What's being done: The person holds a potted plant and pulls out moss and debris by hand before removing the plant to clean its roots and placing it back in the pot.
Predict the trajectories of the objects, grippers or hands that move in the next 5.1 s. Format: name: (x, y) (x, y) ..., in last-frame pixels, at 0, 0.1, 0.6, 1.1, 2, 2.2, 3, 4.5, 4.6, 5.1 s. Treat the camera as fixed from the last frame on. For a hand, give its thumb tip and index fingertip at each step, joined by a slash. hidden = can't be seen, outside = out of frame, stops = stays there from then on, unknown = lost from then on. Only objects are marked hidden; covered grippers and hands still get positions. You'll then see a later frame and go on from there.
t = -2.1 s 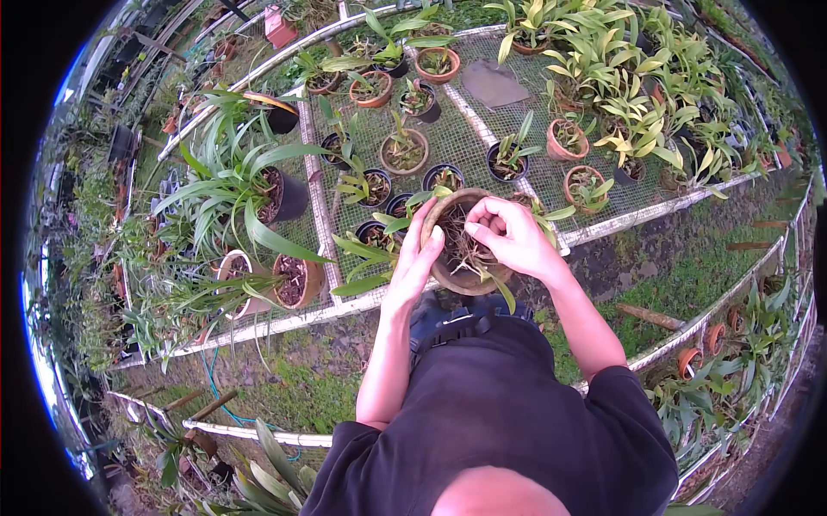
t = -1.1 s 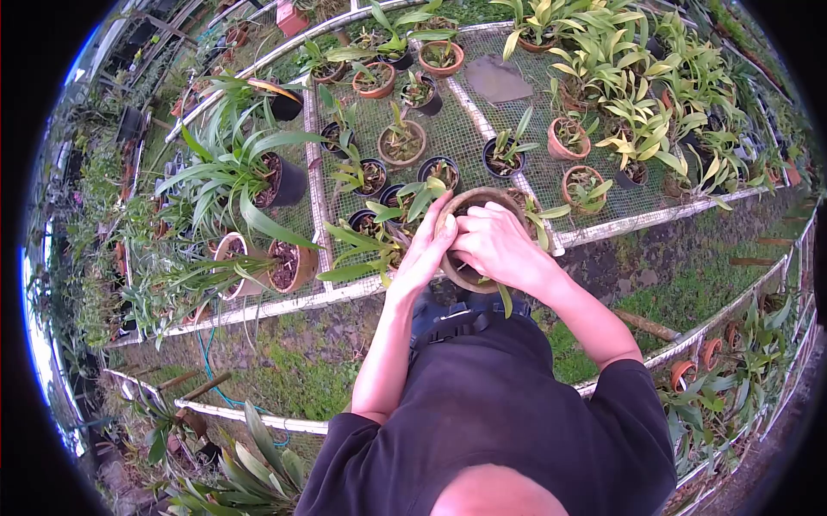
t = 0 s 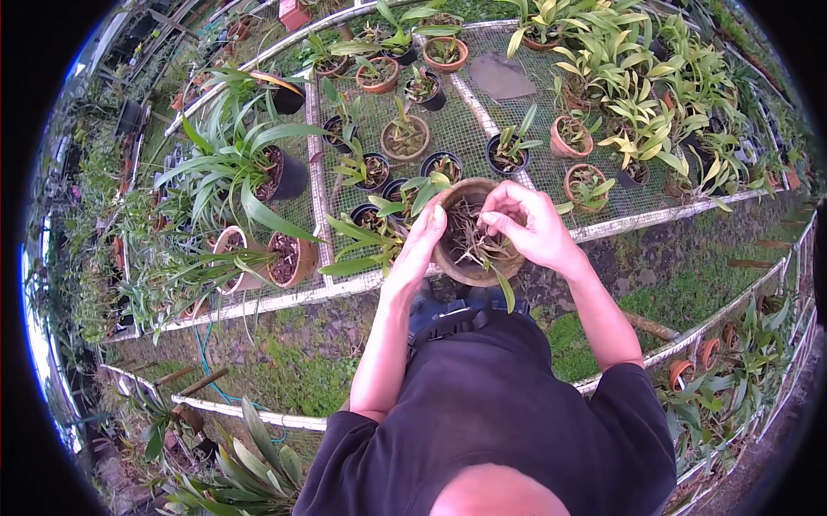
weathered clay pot with small orchid: (477, 232) (477, 232) (471, 213) (468, 207) (451, 202) (447, 202) (455, 202) (464, 220) stops
left hand: (438, 207)/(446, 191) (435, 208)/(443, 191) (417, 196)/(437, 187) (440, 213)/(425, 186) (431, 217)/(407, 195) (431, 217)/(406, 195) (429, 216)/(416, 191) (430, 221)/(433, 202) (435, 221)/(431, 197) (453, 225)/(440, 190)
right hand: (486, 217)/(488, 215) (519, 204)/(520, 201) (574, 244)/(574, 219) (501, 255)/(505, 250) (467, 245)/(478, 230) (460, 249)/(472, 230) (478, 224)/(467, 208) (479, 231)/(477, 222) (479, 231)/(479, 221) (468, 231)/(474, 219)

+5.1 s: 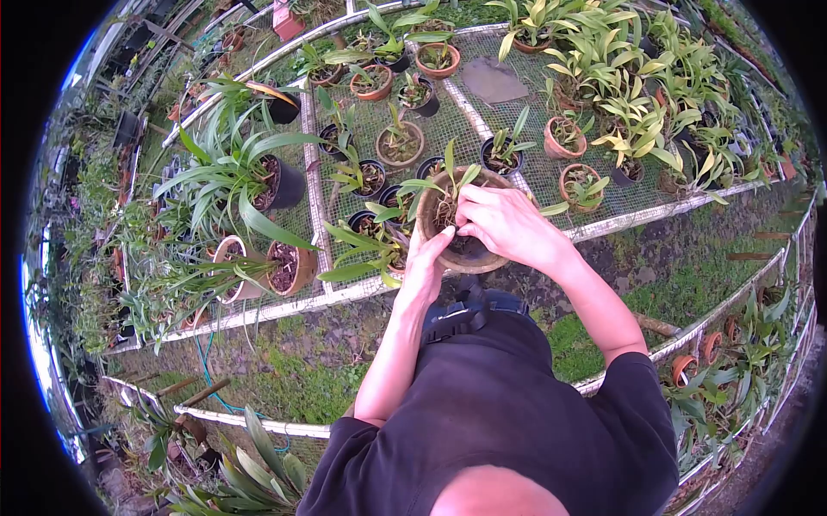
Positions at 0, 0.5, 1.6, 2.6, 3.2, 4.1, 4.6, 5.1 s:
left hand: (448, 227)/(435, 193) (442, 234)/(441, 211) (454, 244)/(431, 200) (435, 242)/(427, 211) (453, 250)/(428, 201) (449, 246)/(427, 198) (450, 241)/(427, 192) (447, 236)/(423, 192)
right hand: (463, 232)/(468, 220) (468, 223)/(473, 213) (480, 238)/(489, 233) (579, 232)/(582, 221) (486, 243)/(495, 236) (486, 235)/(491, 230) (480, 225)/(482, 216) (473, 217)/(478, 212)

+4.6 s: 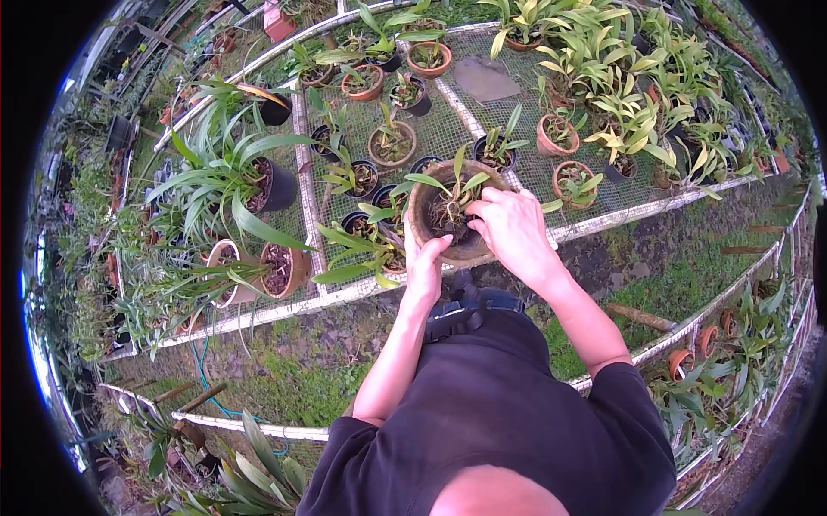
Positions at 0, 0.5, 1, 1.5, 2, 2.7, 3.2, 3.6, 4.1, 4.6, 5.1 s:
weathered clay pot with small orchid: (460, 213) (456, 208) (437, 206) (463, 209) (456, 211) (457, 208) (455, 210) (456, 208) (460, 212) stops
left hand: (445, 241)/(420, 192) (441, 236)/(416, 192) (409, 228)/(410, 205) (445, 239)/(423, 189) (437, 237)/(417, 192) (441, 239)/(417, 186) (436, 236)/(416, 191) (433, 235)/(418, 196) (434, 238)/(418, 199) (438, 239)/(423, 199) (437, 237)/(425, 199)
right hand: (474, 225)/(476, 215) (467, 216)/(472, 211) (546, 223)/(548, 221) (503, 210)/(504, 199) (478, 205)/(484, 185) (478, 201)/(480, 186) (474, 204)/(478, 193) (483, 211)/(487, 203) (482, 216)/(487, 211) (471, 225)/(470, 210) (469, 216)/(471, 208)

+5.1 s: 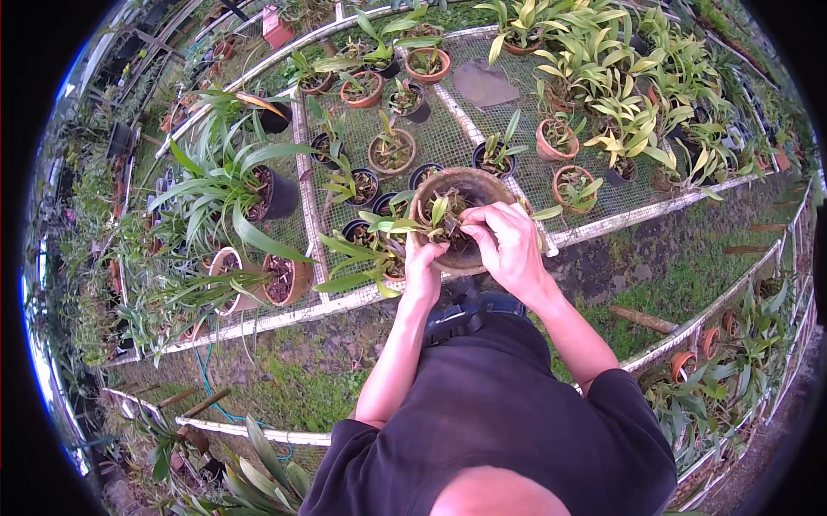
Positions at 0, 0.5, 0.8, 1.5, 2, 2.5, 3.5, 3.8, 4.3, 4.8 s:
weathered clay pot with small orchid: (463, 221) (459, 219) (464, 221) (453, 221) (454, 222) (453, 222) (443, 224) (428, 238) (426, 261) (443, 128)
left hand: (437, 247)/(424, 208) (434, 247)/(417, 207) (444, 251)/(424, 201) (432, 249)/(414, 207) (431, 252)/(417, 212) (432, 251)/(417, 208) (419, 257)/(399, 208) (402, 276)/(393, 205) (401, 269)/(402, 225) (413, 126)/(402, 109)
right hand: (467, 227)/(469, 219) (554, 216)/(552, 208) (509, 216)/(513, 207) (476, 214)/(487, 195) (469, 222)/(475, 207) (479, 229)/(481, 221) (523, 250)/(524, 229) (480, 241)/(488, 219) (463, 265)/(465, 246) (481, 133)/(482, 119)

